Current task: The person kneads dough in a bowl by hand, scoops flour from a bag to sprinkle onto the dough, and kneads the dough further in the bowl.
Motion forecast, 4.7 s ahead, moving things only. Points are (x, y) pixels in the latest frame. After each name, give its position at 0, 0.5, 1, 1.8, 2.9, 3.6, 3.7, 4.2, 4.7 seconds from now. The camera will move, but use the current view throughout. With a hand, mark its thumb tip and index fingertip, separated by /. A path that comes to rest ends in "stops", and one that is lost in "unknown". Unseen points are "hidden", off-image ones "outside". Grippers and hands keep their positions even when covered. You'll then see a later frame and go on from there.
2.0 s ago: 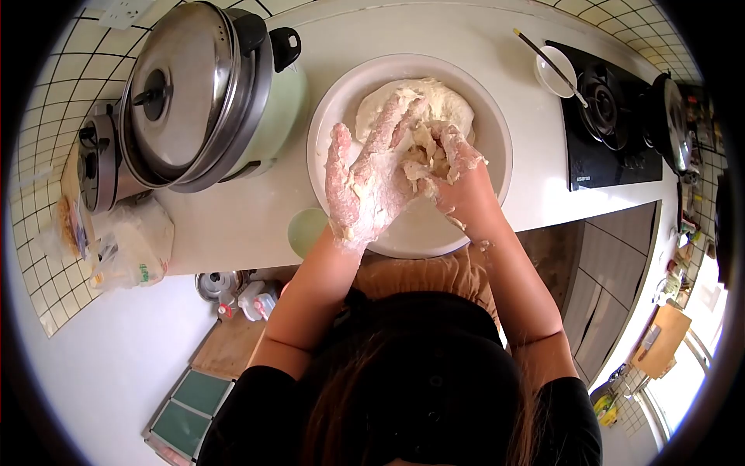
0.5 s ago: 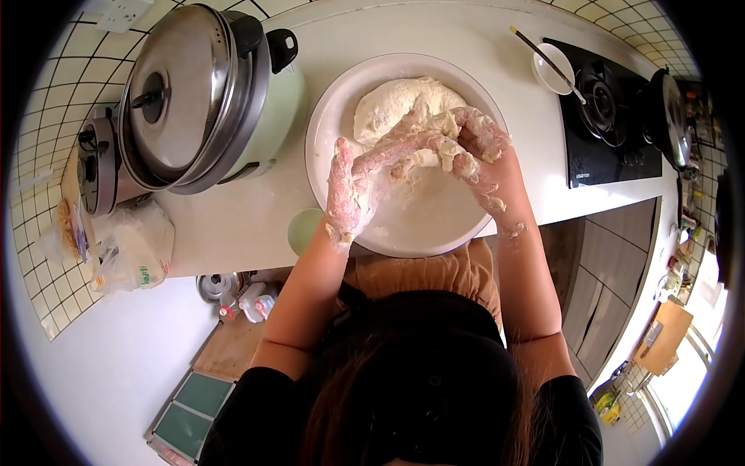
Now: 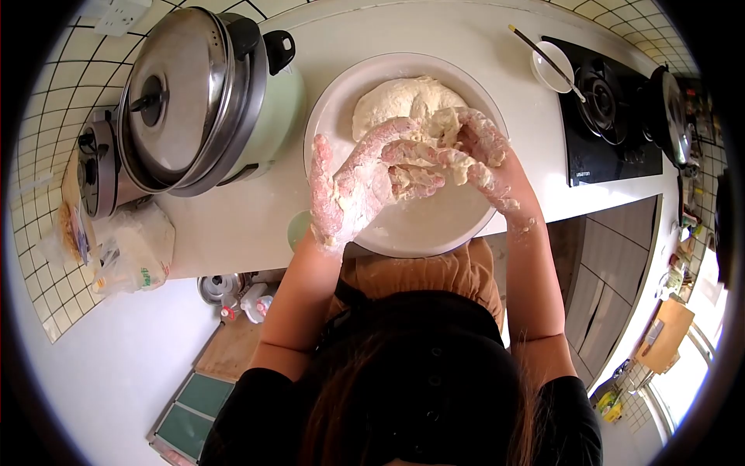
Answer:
ball of pale dough: (409, 105) (409, 105) (406, 118) (390, 127) (392, 128) (399, 139) (408, 142) (406, 164) (403, 162)
left hand: (309, 134)/(417, 125) (329, 138)/(359, 132) (402, 172)/(412, 139) (374, 180)/(371, 165) (393, 124)/(376, 93) (407, 117)/(404, 106) (423, 117)/(413, 110) (427, 206)/(419, 165) (413, 171)/(398, 148)
right hand: (458, 146)/(448, 120) (420, 161)/(423, 135) (433, 163)/(424, 149) (439, 178)/(434, 164) (399, 99)/(400, 79) (424, 210)/(418, 187) (427, 217)/(421, 194) (459, 140)/(451, 114) (419, 181)/(422, 151)

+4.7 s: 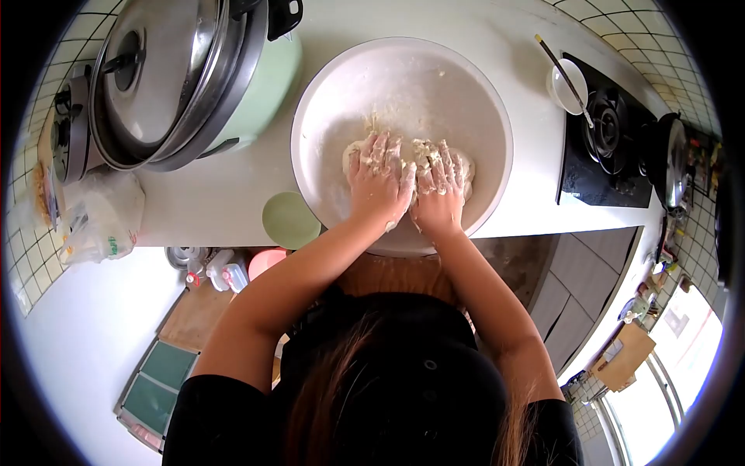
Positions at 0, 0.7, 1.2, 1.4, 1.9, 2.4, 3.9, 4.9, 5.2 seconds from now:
ball of pale dough: (409, 169) (407, 157) (409, 160) (400, 158) (402, 157) (401, 168) (417, 136) (396, 133) (391, 147)
left hand: (408, 168)/(395, 140) (399, 115)/(394, 104) (383, 106)/(393, 104) (372, 114)/(381, 110) (380, 148)/(369, 110) (385, 177)/(367, 130) (405, 135)/(408, 98) (328, 139)/(352, 132) (310, 148)/(331, 151)
right hand: (412, 179)/(421, 149) (411, 144)/(418, 121) (458, 134)/(472, 110) (418, 139)/(428, 116) (438, 164)/(448, 137) (429, 187)/(438, 155) (420, 153)/(426, 170) (406, 125)/(391, 143) (414, 84)/(407, 96)

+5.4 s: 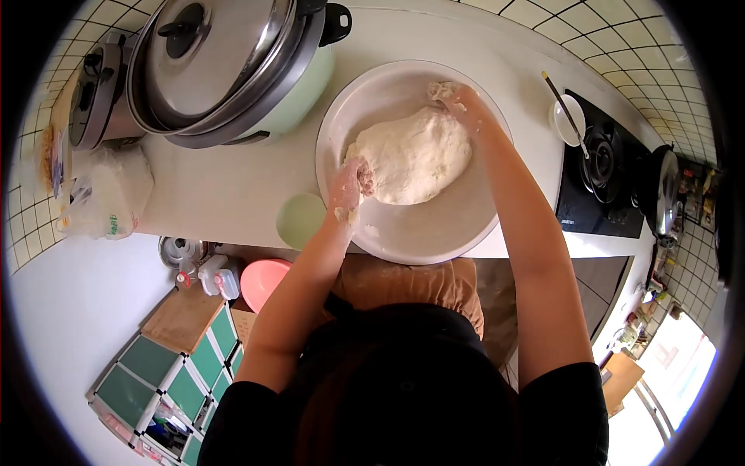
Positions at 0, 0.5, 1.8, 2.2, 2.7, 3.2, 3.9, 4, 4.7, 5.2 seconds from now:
left hand: (358, 158)/(358, 172) (383, 177)/(389, 174) (368, 141)/(367, 172) (387, 155)/(377, 202) (439, 220)/(431, 221) (427, 180)/(434, 194) (369, 163)/(402, 137) (372, 166)/(412, 136) (378, 150)/(409, 120) (373, 172)/(389, 126)
right hand: (438, 93)/(432, 95) (482, 195)/(458, 191) (431, 227)/(426, 210) (433, 228)/(451, 190) (435, 222)/(455, 190) (449, 222)/(446, 193) (396, 235)/(405, 187) (395, 230)/(407, 181) (406, 169)/(399, 135) (386, 194)/(386, 156)

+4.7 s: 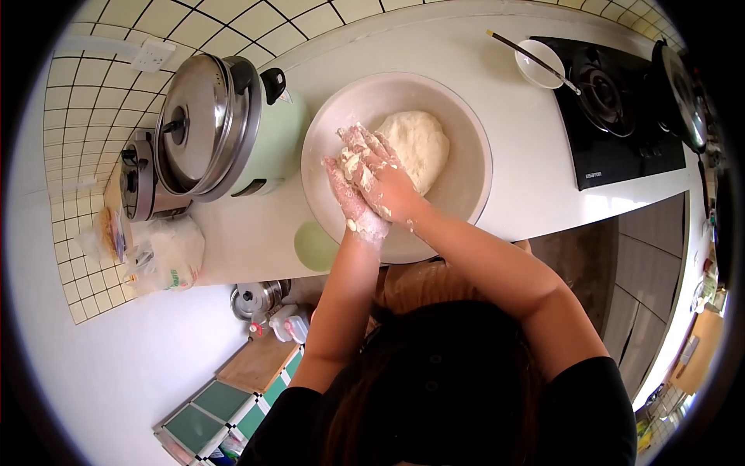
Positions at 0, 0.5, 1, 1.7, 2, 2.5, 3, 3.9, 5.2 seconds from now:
left hand: (318, 164)/(351, 132) (317, 181)/(332, 143) (313, 183)/(321, 150) (319, 172)/(329, 135) (328, 158)/(356, 135) (344, 165)/(345, 139) (352, 150)/(368, 137) (339, 155)/(348, 173) (324, 166)/(364, 138)
right hand: (349, 171)/(343, 147) (336, 196)/(334, 167) (334, 197)/(328, 168) (336, 183)/(337, 148) (349, 159)/(343, 135) (340, 176)/(342, 162) (358, 139)/(345, 144) (372, 119)/(383, 144) (342, 166)/(343, 149)

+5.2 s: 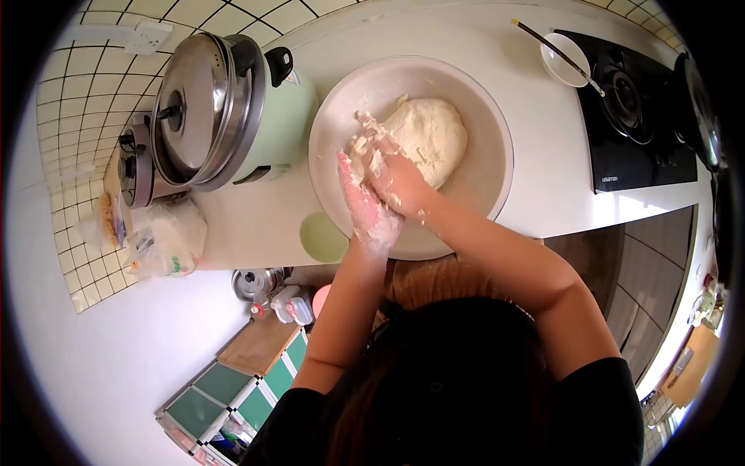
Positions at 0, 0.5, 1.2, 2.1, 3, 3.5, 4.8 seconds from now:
ball of pale dough: (420, 141) (420, 141) (402, 150) (387, 153) (393, 158) (397, 161) (398, 152)
large white mixing bowl: (411, 157) (411, 157) (411, 157) (393, 155) (395, 161) (408, 159) (408, 159)
left hand: (334, 158)/(379, 127) (338, 151)/(381, 120) (277, 165)/(314, 127) (282, 157)/(306, 130) (312, 173)/(316, 153) (345, 200)/(351, 196) (410, 159)/(402, 175)
right hand: (354, 158)/(355, 138) (370, 130)/(371, 111) (389, 157)/(384, 129) (382, 159)/(375, 129) (412, 136)/(400, 120) (394, 107)/(396, 100) (425, 149)/(436, 157)

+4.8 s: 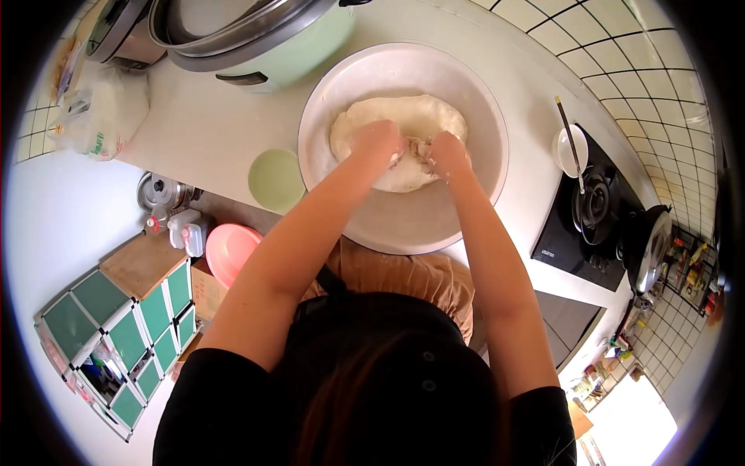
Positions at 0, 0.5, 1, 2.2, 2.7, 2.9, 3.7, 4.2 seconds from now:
ball of pale dough: (400, 137) (401, 137) (402, 139) (365, 137) (365, 137) (365, 137) (396, 143) (399, 157)
left hand: (404, 148)/(388, 159) (408, 148)/(393, 165) (358, 142)/(354, 165) (260, 170)/(241, 191) (274, 178)/(250, 188) (290, 173)/(273, 183) (347, 125)/(357, 121) (399, 92)/(399, 87)
right hand: (424, 148)/(429, 161) (420, 153)/(428, 162) (371, 164)/(374, 177) (401, 59)/(398, 70) (441, 33)/(454, 57) (429, 109)/(422, 118) (422, 95)/(431, 83) (393, 176)/(399, 160)

